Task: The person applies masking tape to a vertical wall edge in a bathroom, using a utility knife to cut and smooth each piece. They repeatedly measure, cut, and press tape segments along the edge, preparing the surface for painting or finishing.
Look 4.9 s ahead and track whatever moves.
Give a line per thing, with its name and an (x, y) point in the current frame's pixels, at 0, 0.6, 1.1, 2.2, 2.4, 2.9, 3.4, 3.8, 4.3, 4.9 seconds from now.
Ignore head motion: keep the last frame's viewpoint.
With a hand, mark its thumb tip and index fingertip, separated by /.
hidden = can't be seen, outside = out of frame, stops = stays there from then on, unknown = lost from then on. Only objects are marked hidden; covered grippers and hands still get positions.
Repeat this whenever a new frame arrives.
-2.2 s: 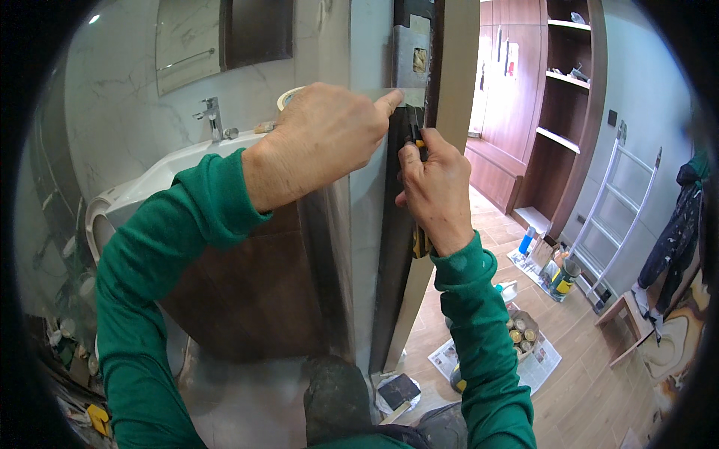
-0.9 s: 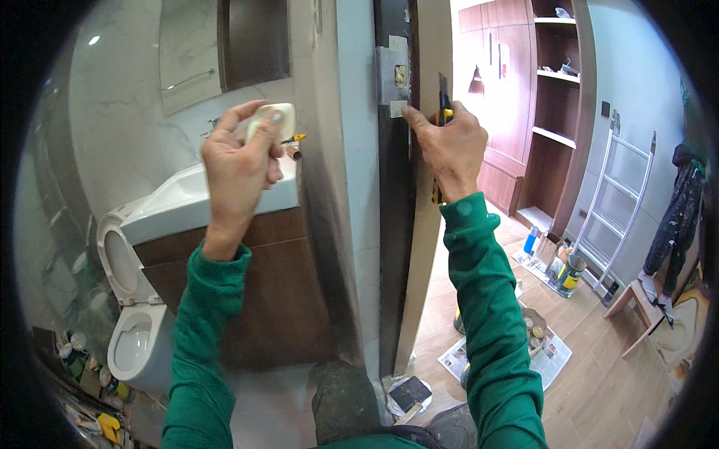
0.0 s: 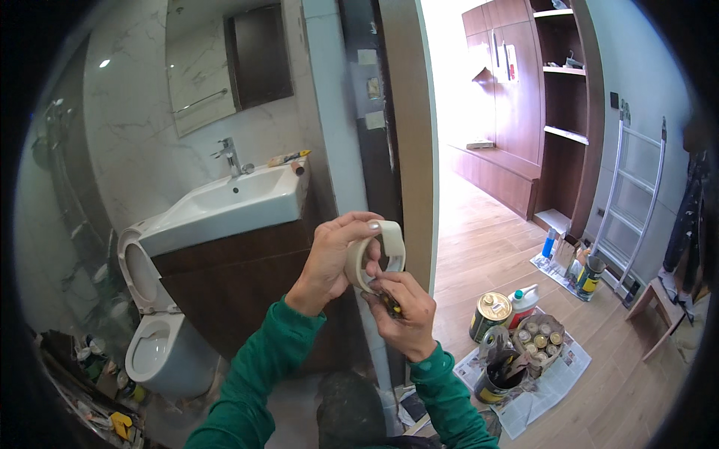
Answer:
roll of cream masking tape: (376, 258) (384, 261) (382, 267) (374, 248) (379, 248) (386, 248) (383, 242) (389, 254) (395, 213) (398, 214)
yellow and gray utility knife: (389, 303) (409, 304) (405, 307) (402, 292) (406, 289) (412, 287) (409, 281) (420, 279) (431, 241) (433, 243)
left hand: (370, 223)/(379, 224) (375, 242)/(388, 212) (366, 209)/(374, 206) (376, 227)/(385, 186) (375, 189)/(377, 173) (351, 158)/(360, 171) (354, 158)/(356, 152) (352, 96)/(351, 93) (359, 62)/(351, 57) (360, 62)/(351, 59)
right hand: (370, 297)/(376, 281) (395, 300)/(393, 286) (395, 306)/(390, 290) (388, 289)/(386, 276) (387, 287)/(389, 274) (391, 287)/(396, 273) (387, 280)/(392, 265) (394, 247)/(397, 252) (410, 201)/(405, 207) (411, 205)/(407, 208)

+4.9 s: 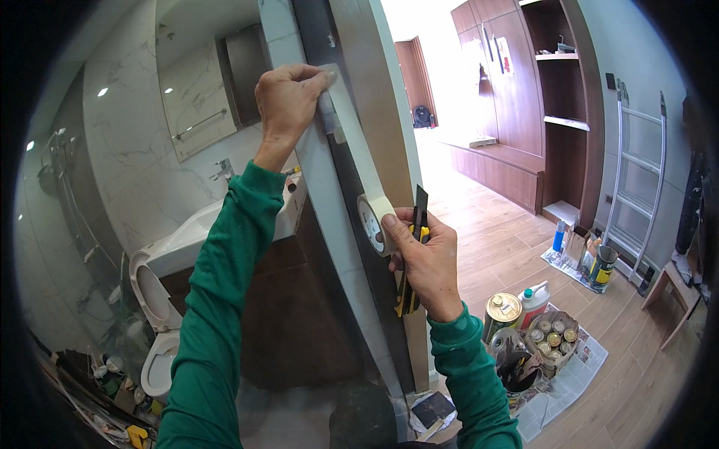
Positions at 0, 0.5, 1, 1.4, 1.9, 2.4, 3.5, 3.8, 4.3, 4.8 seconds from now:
roll of cream masking tape: (377, 224) (375, 225) (368, 225) (367, 228) (370, 226) (369, 225) (363, 224) (362, 224) (367, 226) (373, 226)
yellow and gray utility knife: (413, 251) (414, 253) (406, 255) (401, 265) (404, 267) (401, 260) (392, 268) (395, 264) (397, 267) (407, 282)
left hand: (327, 76)/(319, 74) (322, 72)/(306, 71) (328, 69)/(305, 73) (337, 112)/(300, 73) (339, 116)/(303, 76) (328, 84)/(298, 73) (339, 130)/(304, 75) (337, 127)/(301, 76) (348, 123)/(312, 75) (305, 200)/(292, 180)
right hand: (387, 215)/(386, 218) (386, 216)/(389, 219) (378, 222)/(383, 221) (373, 234)/(375, 233) (378, 234)/(378, 233) (374, 229)/(374, 230) (370, 239)/(368, 234) (372, 234)/(369, 230) (374, 233)/(373, 229) (411, 229)/(404, 222)

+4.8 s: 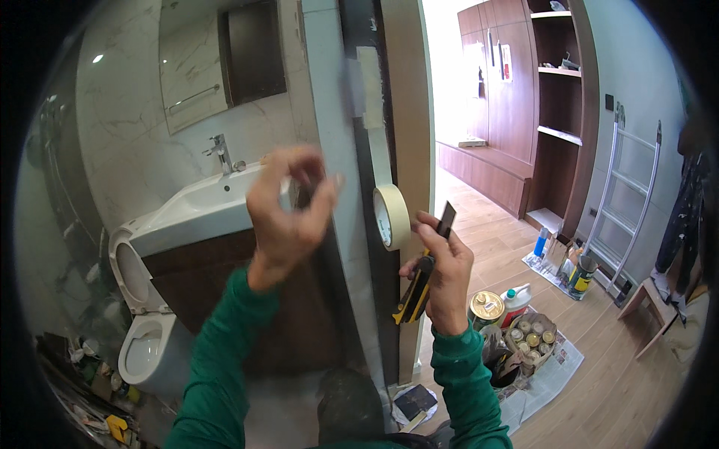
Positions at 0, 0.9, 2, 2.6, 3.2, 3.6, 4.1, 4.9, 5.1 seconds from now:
yellow and gray utility knife: (421, 275) (291, 172) (317, 138) (310, 140) (304, 137) (319, 139) (320, 140) (294, 150) (253, 118)
left hand: (329, 183)/(317, 160) (283, 190)/(286, 168) (314, 150)/(302, 144) (308, 151)/(292, 148) (302, 151)/(284, 149) (315, 152)/(297, 150) (320, 152)/(302, 150) (288, 157)/(274, 153) (266, 139)/(253, 134)
right hand: (432, 223)/(419, 216) (404, 199)/(421, 185) (385, 198)/(393, 183) (385, 198)/(393, 184) (385, 198)/(392, 185) (385, 198)/(391, 185) (386, 198)/(392, 184) (385, 198)/(392, 185) (392, 197)/(398, 183)

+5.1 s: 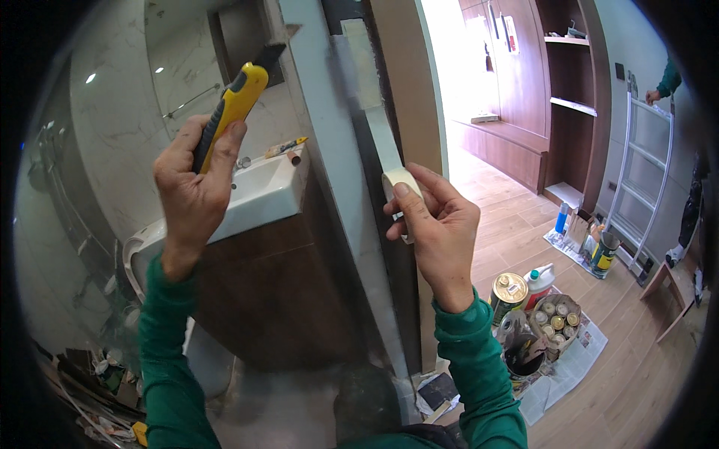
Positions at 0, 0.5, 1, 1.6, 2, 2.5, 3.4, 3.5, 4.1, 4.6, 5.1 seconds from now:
roll of cream masking tape: (402, 202) (412, 229) (446, 289) (437, 276) (401, 219) (375, 213) (415, 188) (411, 178) (409, 179) (409, 172) (400, 175)
yellow and gray utility knife: (231, 112) (349, 73) (366, 222) (477, 301) (461, 261) (418, 210) (452, 192) (448, 182) (447, 184) (451, 178) (446, 170)
left hand: (248, 132)/(234, 130) (375, 96)/(335, 88) (379, 241)/(362, 223) (359, 162)/(360, 160) (363, 180)/(377, 190) (325, 64)/(325, 63) (356, 40)/(346, 37) (353, 34)/(341, 35) (355, 30)/(340, 35) (354, 29)/(339, 36) (346, 29)/(324, 48)
right hand: (399, 183)/(405, 166) (416, 219)/(415, 205) (448, 280)/(441, 264) (492, 301)/(465, 286) (449, 285)/(435, 254) (404, 202)/(394, 206) (437, 171)/(425, 173) (433, 162)/(422, 163) (429, 165)/(420, 168) (433, 158)/(422, 163) (428, 152)/(417, 163)

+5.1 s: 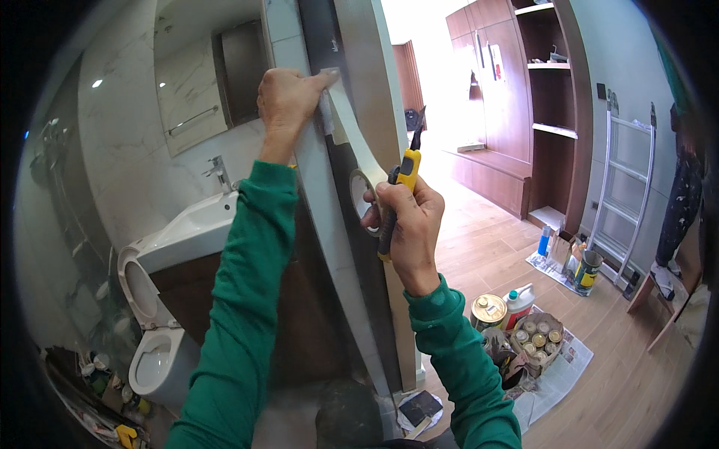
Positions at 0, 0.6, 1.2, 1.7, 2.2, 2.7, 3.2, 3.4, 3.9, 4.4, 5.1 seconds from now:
roll of cream masking tape: (368, 201) (358, 208) (355, 210) (354, 208) (354, 207) (358, 208) (353, 208) (350, 203) (359, 207) stops
yellow and gray utility knife: (400, 196) (390, 209) (387, 217) (386, 216) (386, 219) (389, 220) (391, 246) (342, 225) (287, 166) (287, 167) (277, 171)
left hand: (329, 74)/(310, 90) (332, 68)/(304, 78) (346, 116)/(310, 84) (346, 118)/(312, 81) (348, 138)/(313, 83) (336, 91)/(314, 82) (359, 300)/(372, 243) (312, 257)/(320, 211) (281, 177)/(279, 154) (283, 177)/(282, 154) (264, 183)/(267, 161)
right hand: (384, 182)/(377, 191) (378, 191)/(370, 197) (377, 199)/(366, 203) (378, 198)/(367, 202) (377, 206)/(365, 206) (378, 209)/(369, 207) (382, 236)/(398, 196) (354, 231)/(389, 187) (355, 212)/(351, 217) stops

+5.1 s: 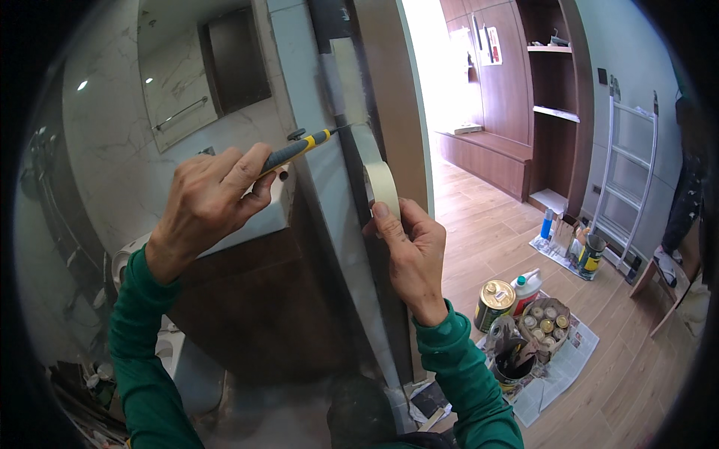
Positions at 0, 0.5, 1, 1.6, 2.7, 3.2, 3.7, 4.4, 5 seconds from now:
roll of cream masking tape: (382, 196) (412, 253) (455, 120) (458, 122) (446, 244) (390, 72) (401, 137) (375, 217) (372, 158)
yellow and gray utility knife: (281, 158) (185, 157) (268, 102) (213, 161) (351, 356) (358, 422) (364, 424) (321, 428) (321, 428)
left hand: (264, 174)/(269, 147) (214, 174)/(209, 163) (305, 114)/(292, 119) (245, 176)/(256, 162) (353, 369)/(348, 358) (361, 433)/(349, 418) (364, 425)/(356, 414) (339, 146)/(344, 143) (331, 64)/(330, 69)
right hand: (378, 204)/(372, 213) (413, 254)/(406, 268) (373, 132)/(435, 112) (375, 120)/(436, 107) (461, 255)/(449, 234) (364, 99)/(377, 77) (387, 164)/(397, 139) (372, 241)/(372, 217) (343, 127)/(349, 132)

